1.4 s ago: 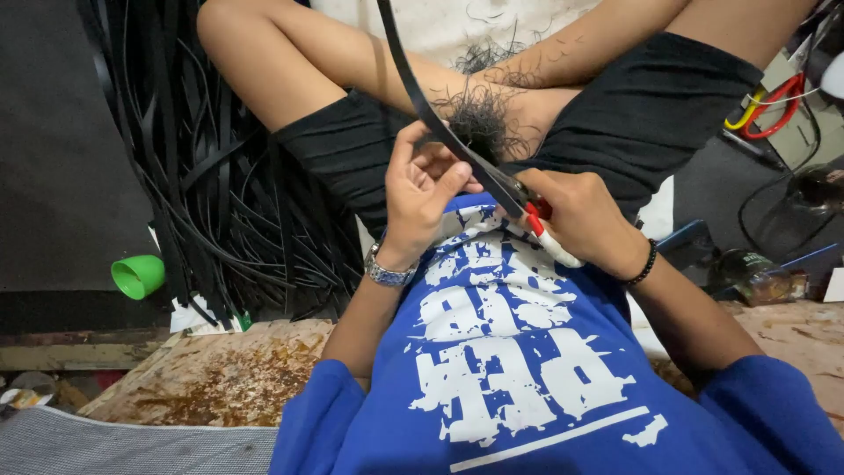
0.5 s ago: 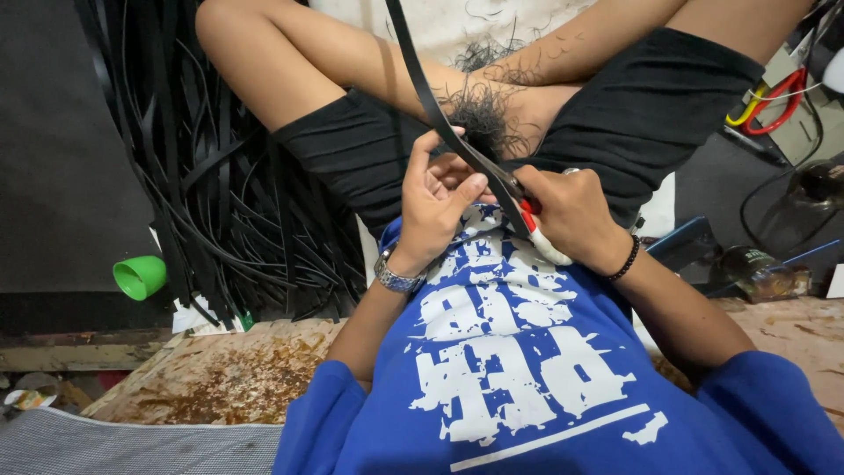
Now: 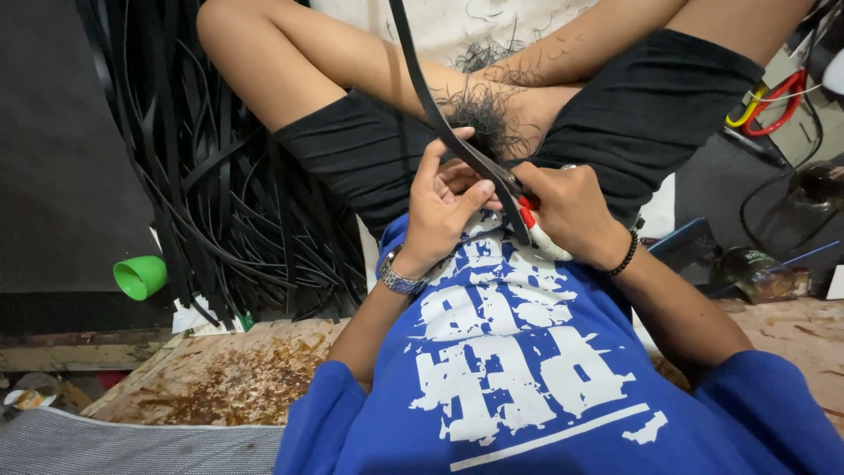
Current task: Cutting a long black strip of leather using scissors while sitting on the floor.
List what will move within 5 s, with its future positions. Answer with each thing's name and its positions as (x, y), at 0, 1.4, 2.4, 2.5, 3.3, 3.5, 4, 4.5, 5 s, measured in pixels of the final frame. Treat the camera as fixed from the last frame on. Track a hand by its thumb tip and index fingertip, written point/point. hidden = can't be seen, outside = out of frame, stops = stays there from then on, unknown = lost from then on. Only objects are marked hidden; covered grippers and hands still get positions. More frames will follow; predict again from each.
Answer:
long black leather strip: (443, 129) (455, 135) (450, 115) (455, 113) (448, 118) (447, 122) (455, 126) (457, 125) (443, 119)
scissors with red and white handles: (524, 205) (528, 205) (548, 175) (550, 178) (538, 203) stops
left hand: (489, 183)/(466, 127) (468, 160)/(441, 114) (487, 160)/(456, 108) (480, 149)/(456, 97) (473, 152)/(435, 106) (475, 155)/(438, 108) (488, 168)/(457, 117) (468, 151)/(450, 105) (455, 143)/(423, 99)
right hand: (508, 202)/(518, 192) (499, 201)/(523, 192) (506, 176)/(517, 173) (515, 175)/(522, 168) (516, 194)/(537, 188) (520, 196)/(534, 192) (516, 195)/(538, 194) (509, 196)/(518, 201) (516, 203)/(525, 188)

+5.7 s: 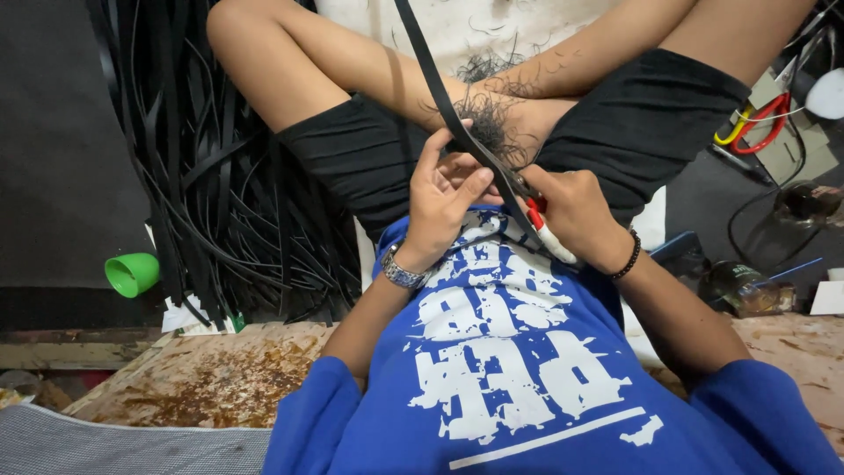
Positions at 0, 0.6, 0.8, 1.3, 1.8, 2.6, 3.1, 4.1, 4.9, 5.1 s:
scissors with red and white handles: (531, 206) (545, 213) (548, 207) (536, 208) (532, 207) (559, 205) (535, 210) (534, 209) (562, 199) (541, 210)
left hand: (486, 172)/(462, 120) (448, 136)/(428, 82) (438, 135)/(411, 85) (472, 160)/(437, 115) (479, 171)/(447, 122) (440, 132)/(417, 96) (473, 160)/(452, 125) (483, 172)/(460, 135) (452, 132)/(435, 100) (471, 148)/(452, 118)
right hand: (512, 199)/(530, 194) (511, 215)/(515, 216) (524, 202)/(533, 192) (520, 206)/(531, 201) (515, 201)/(529, 198) (533, 197)/(557, 196) (516, 203)/(537, 201) (518, 201)/(536, 200) (539, 192)/(552, 190) (521, 205)/(532, 198)

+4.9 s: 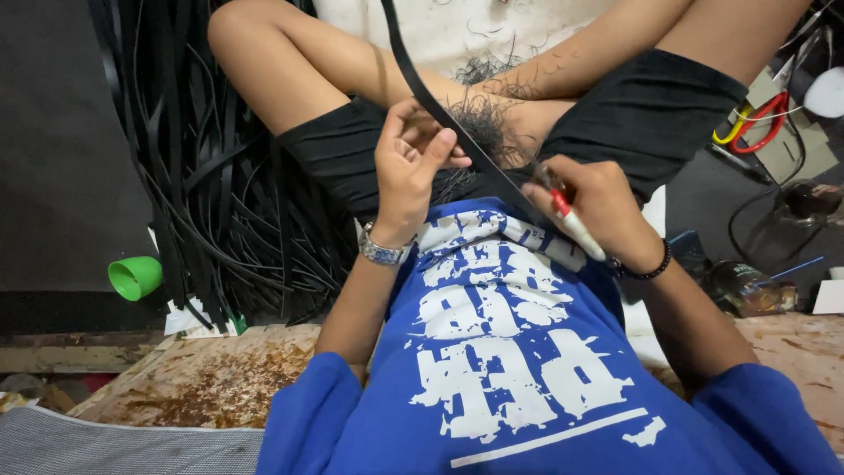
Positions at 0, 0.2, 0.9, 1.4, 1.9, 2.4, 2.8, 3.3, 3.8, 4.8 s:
long black leather strip: (455, 131) (456, 130) (456, 138) (469, 133) (452, 131) (458, 138) (465, 141) (456, 142) (459, 141) (465, 150)
scissors with red and white handles: (558, 198) (537, 209) (531, 207) (548, 211) (533, 208) (525, 206) (550, 193) (554, 198) (526, 207) (559, 192)
left hand: (447, 133)/(429, 101) (467, 148)/(447, 118) (481, 169)/(460, 135) (475, 161)/(462, 123) (462, 153)/(433, 112) (482, 175)/(454, 130) (485, 177)/(459, 133) (434, 128)/(412, 93) (467, 157)/(441, 122) (444, 135)/(424, 101)
right hand: (535, 191)/(547, 189) (517, 205)/(528, 197) (511, 199)/(532, 199) (512, 204)/(525, 211) (513, 205)/(527, 201) (513, 201)/(522, 193) (513, 179)/(529, 198) (526, 191)/(537, 186) (510, 200)/(530, 198) (523, 187)/(533, 198)

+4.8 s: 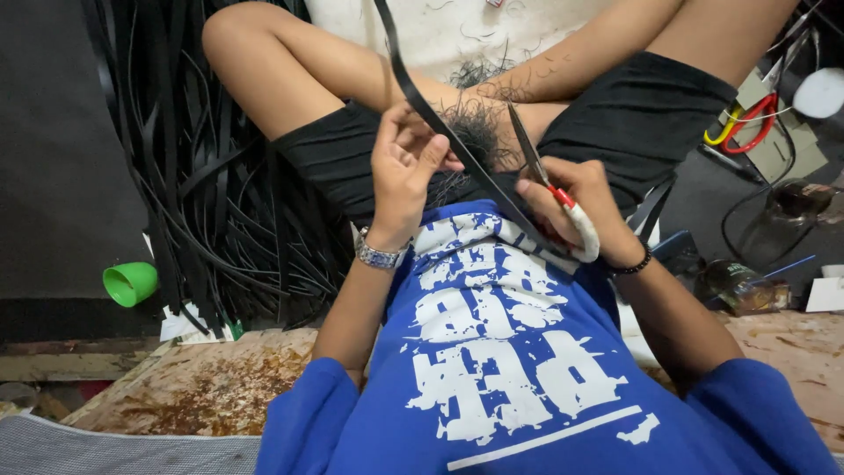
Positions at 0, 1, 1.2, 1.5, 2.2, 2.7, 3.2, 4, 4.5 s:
long black leather strip: (462, 152) (470, 152) (476, 154) (471, 157) (469, 154) (479, 157) (478, 159) (471, 159) (481, 169)
scissors with red and white handles: (555, 193) (526, 203) (548, 195) (553, 199) (523, 205) (522, 201) (546, 189) (518, 202) (517, 202)
left hand: (440, 137)/(420, 103) (480, 169)/(456, 133) (486, 174)/(463, 135) (442, 129)/(427, 97) (461, 155)/(433, 122) (482, 171)/(454, 131) (485, 174)/(461, 135) (445, 141)/(416, 113) (467, 161)/(440, 130)
right hand: (520, 188)/(530, 199) (510, 198)/(528, 198) (510, 185)/(524, 200) (511, 196)/(519, 209) (505, 200)/(524, 195) (507, 194)/(520, 185) (511, 179)/(525, 192) (494, 196)/(516, 189) (497, 196)/(518, 189)

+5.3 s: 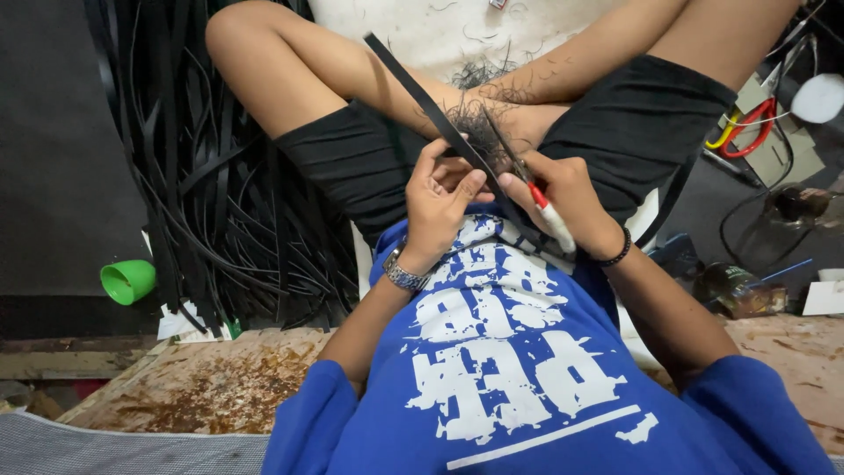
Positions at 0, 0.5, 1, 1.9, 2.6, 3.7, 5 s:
long black leather strip: (488, 175) (471, 160) (453, 149) (476, 171) (486, 179) (481, 182) (493, 184)
scissors with red and white handles: (533, 189) (523, 196) (533, 204) (518, 203) (520, 198) (513, 202) (532, 189)
left hand: (479, 173)/(457, 135) (443, 139)/(428, 106) (421, 138)/(395, 113) (448, 156)/(420, 128) (472, 170)/(451, 125) (440, 150)/(405, 115) (479, 174)/(447, 122)
right hand: (505, 179)/(518, 184) (483, 190)/(498, 191) (508, 207)/(528, 188) (498, 201)/(520, 193) (500, 193)/(521, 184) (493, 194)/(508, 181) (490, 176)/(509, 187)

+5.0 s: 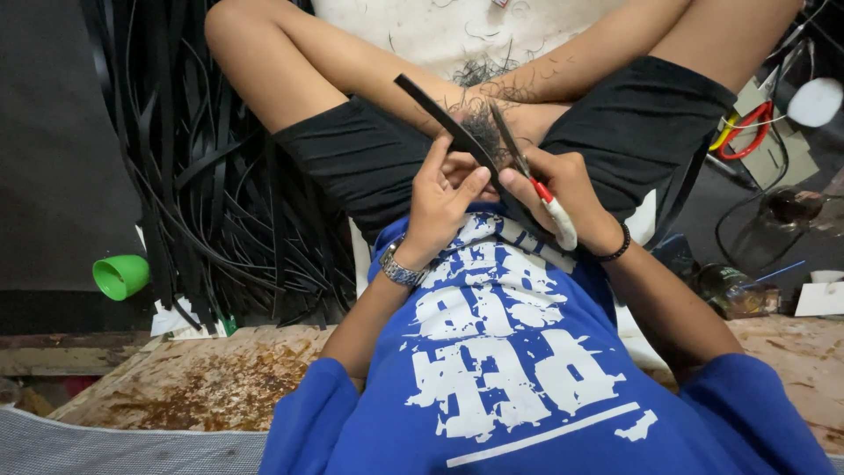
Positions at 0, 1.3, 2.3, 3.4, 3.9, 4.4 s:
long black leather strip: (498, 182) (488, 187) (500, 195) (506, 198) (512, 191) (494, 165)
scissors with red and white handles: (538, 187) (517, 199) (516, 197) (527, 184) (586, 135) (603, 141)
left hand: (485, 171)/(454, 118) (455, 151)/(404, 101) (473, 165)/(428, 112) (484, 172)/(449, 117) (472, 156)/(426, 99) (480, 155)/(427, 92)
right hand: (496, 173)/(515, 185) (500, 190)/(515, 188) (496, 186)/(515, 185) (509, 176)/(525, 162) (594, 143)/(597, 118) (507, 180)/(495, 170)

